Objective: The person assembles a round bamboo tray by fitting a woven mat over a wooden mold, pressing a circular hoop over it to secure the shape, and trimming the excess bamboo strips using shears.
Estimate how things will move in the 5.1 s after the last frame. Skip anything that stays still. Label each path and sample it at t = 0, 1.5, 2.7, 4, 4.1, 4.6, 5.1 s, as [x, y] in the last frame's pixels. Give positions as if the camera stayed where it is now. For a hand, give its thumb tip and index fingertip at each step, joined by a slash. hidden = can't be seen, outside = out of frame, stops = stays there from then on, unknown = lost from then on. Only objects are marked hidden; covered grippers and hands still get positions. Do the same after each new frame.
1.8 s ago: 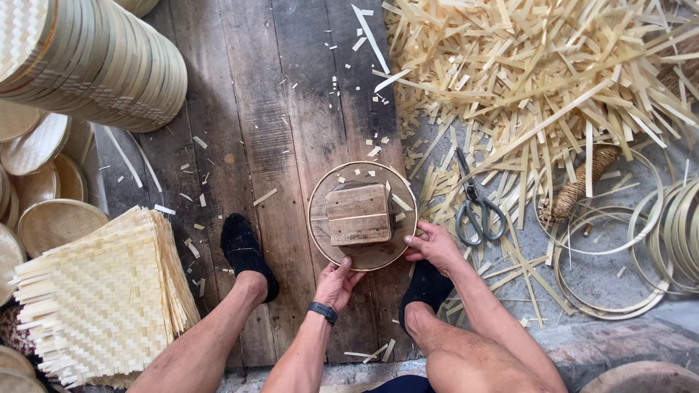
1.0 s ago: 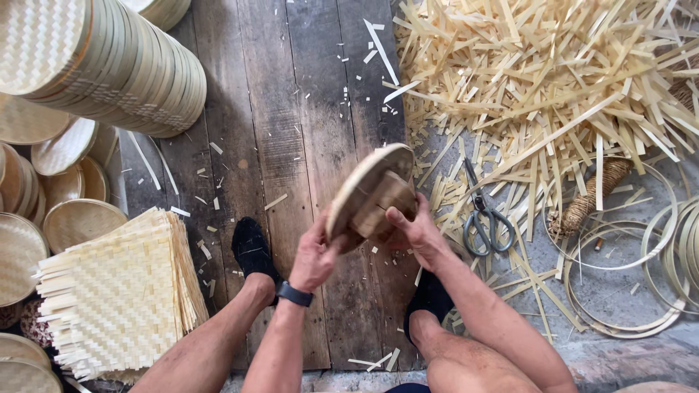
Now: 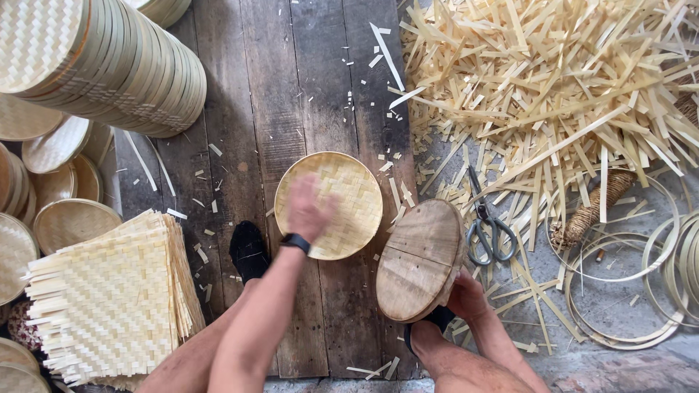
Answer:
round wooden mold with block handle: [421, 260] [391, 235] [362, 219] stops
round woven bamboo tray: [329, 205] outside outside stops
square woven bamboo mat: [107, 302] [107, 302] [107, 302] [107, 302] [107, 302] [27, 295] [72, 316]
left hand: [333, 194]/[315, 175] [22, 88]/[33, 71] [184, 298]/[164, 311] [146, 261]/[86, 256] [185, 270]/[124, 266] [59, 271]/[59, 273] [55, 269]/[64, 277]
right hand: [456, 274]/[432, 259] [435, 257]/[425, 254] [391, 275]/[384, 282] [403, 270]/[393, 274] [402, 270]/[392, 274] [404, 269]/[393, 272] [407, 267]/[395, 269]

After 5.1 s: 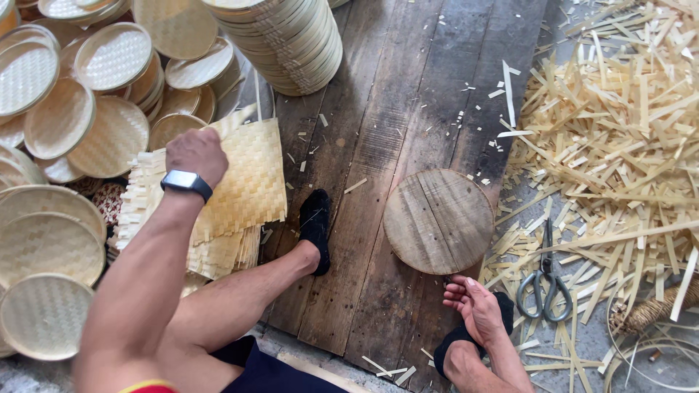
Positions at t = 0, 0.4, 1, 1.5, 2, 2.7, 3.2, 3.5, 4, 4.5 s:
square woven bamboo mat: [213, 180] [439, 218] [448, 216] [454, 214] [460, 224] stops
thin bamboo hoop: hidden [686, 333] [686, 333] [686, 333] outside [624, 214] [531, 239] [514, 256] [504, 267] [512, 267]
left hand: [212, 141]/[212, 151] [411, 277]/[419, 270] [398, 207]/[391, 201] [400, 206]/[395, 199] [389, 187]/[365, 172] [497, 178]/[520, 177] [442, 179]/[445, 199] [447, 190]/[461, 207] [462, 188]/[464, 210] [461, 209]/[474, 215]
right hand: [471, 281]/[456, 279] [525, 259]/[498, 251] [494, 246]/[497, 243] [529, 251]/[534, 251] [656, 371]/[662, 370] outside [687, 215]/[685, 262] [640, 237]/[613, 257] [620, 230]/[628, 274] [554, 238]/[586, 214]

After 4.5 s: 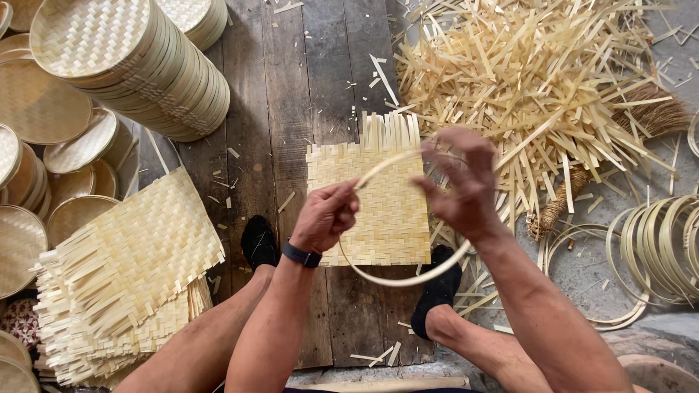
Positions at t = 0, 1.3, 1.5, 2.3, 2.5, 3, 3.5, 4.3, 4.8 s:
square woven bamboo mat: [369, 202] [369, 202] [369, 202] [369, 202] [369, 202] [369, 202] [369, 202] [365, 184] [370, 185]
thin bamboo hoop: [406, 216] [385, 202] [384, 206] [367, 201] [366, 201] [365, 202] [367, 204] [370, 197] [371, 198]
left hand: [346, 185]/[359, 185] [310, 159]/[319, 175] [311, 156]/[312, 176] [318, 203]/[312, 195] [319, 203]/[311, 198] [318, 204]/[312, 200] [320, 206]/[314, 202] [358, 157]/[355, 146] [358, 146]/[357, 146]
right hand: [411, 179]/[424, 151] [458, 160]/[443, 178] [450, 160]/[439, 182] [416, 195]/[420, 187] [414, 194]/[420, 189] [413, 193]/[419, 191] [415, 197]/[420, 194] [349, 242]/[349, 202] [338, 240]/[341, 206]

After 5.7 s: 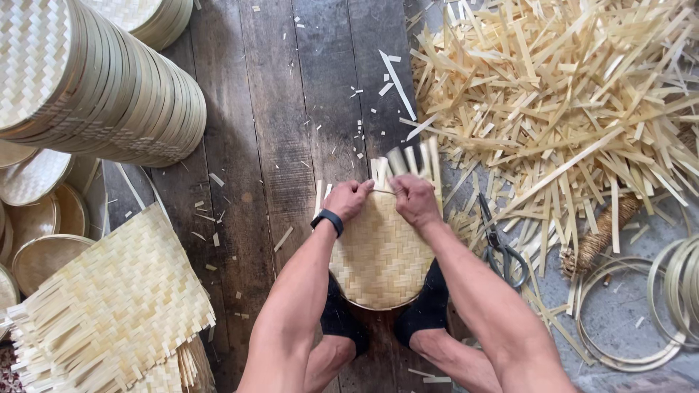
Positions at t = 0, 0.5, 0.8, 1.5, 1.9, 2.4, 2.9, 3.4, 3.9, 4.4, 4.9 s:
round wooden mold with block handle: hidden hidden hidden hidden hidden hidden [394, 244] [384, 260] [393, 262] [389, 254] [396, 260]
square woven bamboo mat: [380, 246] [377, 246] [379, 248] [379, 254] [371, 247] [375, 253] [395, 244] [384, 259] [393, 261] [389, 255] [393, 260]
thin bamboo hoop: [381, 250] [377, 249] [378, 251] [379, 254] [371, 250] [375, 257] [395, 245] [382, 260] [390, 261] [388, 256] [393, 259]
dark metal shears: [497, 246] [497, 246] [497, 246] [497, 246] [497, 246] [497, 246] [497, 246] [486, 247] [490, 253] [484, 268] [467, 247]
left hand: [371, 183]/[362, 198] [371, 183]/[361, 200] [354, 176]/[349, 172] [327, 205]/[331, 216] [297, 245]/[295, 246] [315, 246]/[312, 240] [297, 236]/[329, 237] [415, 292]/[371, 229] [413, 296]/[399, 228] [422, 274]/[374, 225] [417, 287]/[394, 224]
right hand: [395, 177]/[390, 183] [411, 191]/[409, 209] [367, 178]/[358, 182] [341, 197]/[347, 195] [547, 243]/[570, 251] [431, 268]/[441, 253] [481, 231]/[454, 229] [488, 277]/[512, 261] [491, 290]/[500, 280] [479, 281]/[495, 269] [468, 256]/[491, 255]

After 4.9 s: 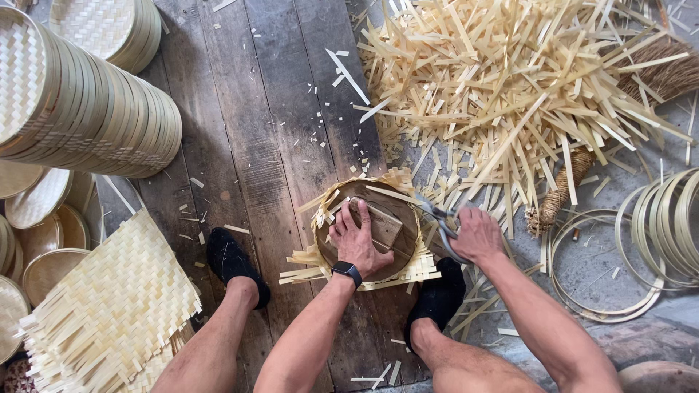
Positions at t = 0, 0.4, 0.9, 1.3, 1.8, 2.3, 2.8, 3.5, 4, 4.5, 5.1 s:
dark metal shears: [441, 218] [438, 214] [423, 209] [423, 212] [428, 219] [424, 209] [421, 206] [427, 221] [409, 206] hidden hidden
left hand: [390, 256]/[359, 198] [384, 261]/[367, 201] [376, 271]/[379, 205] [397, 246]/[352, 205] [387, 270]/[377, 209] [372, 272]/[379, 212] [394, 250]/[368, 205] [376, 271]/[387, 224] [395, 246]/[355, 206] [388, 267]/[377, 211] [385, 263]/[363, 204]
right hand: [440, 225]/[463, 223] [443, 222]/[464, 216] [436, 213]/[451, 204] [429, 216]/[452, 209] [436, 209]/[450, 206] [439, 209]/[449, 206] [442, 208]/[449, 204] [431, 210]/[447, 203] [426, 205]/[438, 204] [435, 205]/[444, 210] [451, 203]/[455, 204]

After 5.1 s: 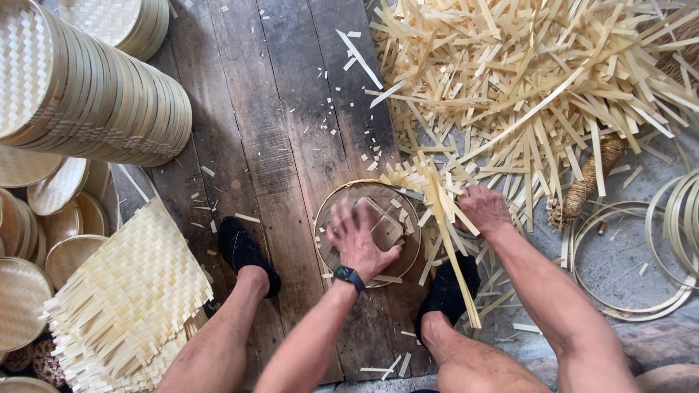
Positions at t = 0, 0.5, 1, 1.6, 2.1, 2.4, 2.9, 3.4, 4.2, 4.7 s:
round wooden mold with block handle: [369, 231] [370, 234] [369, 235] [369, 234] [372, 232] [380, 236] [377, 237] [376, 240] [374, 218] [371, 218]
thin bamboo hoop: [368, 234] [370, 235] [369, 236] [369, 235] [372, 232] [380, 235] [378, 237] [377, 240] [375, 219] [372, 219]
dark metal shears: hidden [422, 198] [425, 201] [516, 126] [506, 187] stops
left hand: [395, 256]/[371, 196] [386, 262]/[377, 201] [376, 272]/[387, 209] [382, 270]/[388, 208] [358, 178]/[352, 172] [384, 183]/[376, 181] [349, 180]/[344, 178] [335, 212]/[329, 213] [337, 246]/[343, 249] [355, 259]/[357, 257]
right hand: [466, 193]/[471, 195] [463, 204]/[470, 202] [456, 208]/[457, 196] [501, 133]/[519, 145] [469, 215]/[482, 200] [422, 211]/[423, 211] [421, 225]/[427, 225] [423, 238]/[424, 237] [417, 237]/[415, 244] [412, 246]/[410, 251]

